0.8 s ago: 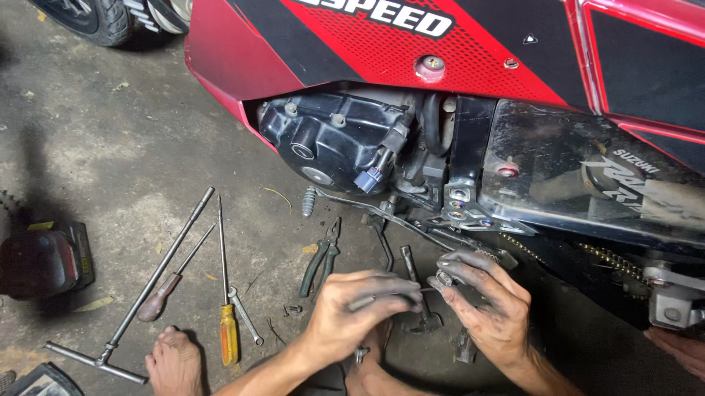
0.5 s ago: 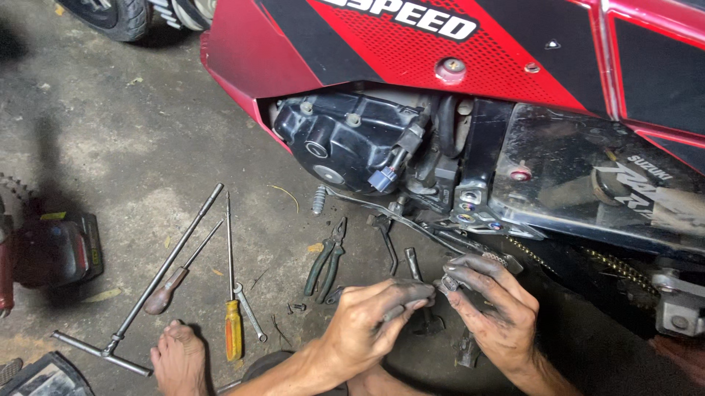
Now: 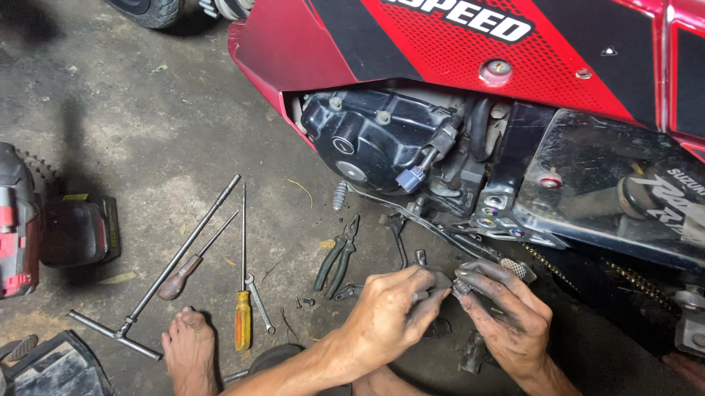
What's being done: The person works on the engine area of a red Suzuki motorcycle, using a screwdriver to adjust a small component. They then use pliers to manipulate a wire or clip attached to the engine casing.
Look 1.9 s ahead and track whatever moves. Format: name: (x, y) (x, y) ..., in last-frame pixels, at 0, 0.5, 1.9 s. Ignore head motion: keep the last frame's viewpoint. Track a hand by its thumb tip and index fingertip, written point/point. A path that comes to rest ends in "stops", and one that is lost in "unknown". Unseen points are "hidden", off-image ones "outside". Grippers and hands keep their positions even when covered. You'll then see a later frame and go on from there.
left hand: (443, 292)/(444, 288) (437, 286)/(427, 297) (426, 294)/(443, 292)

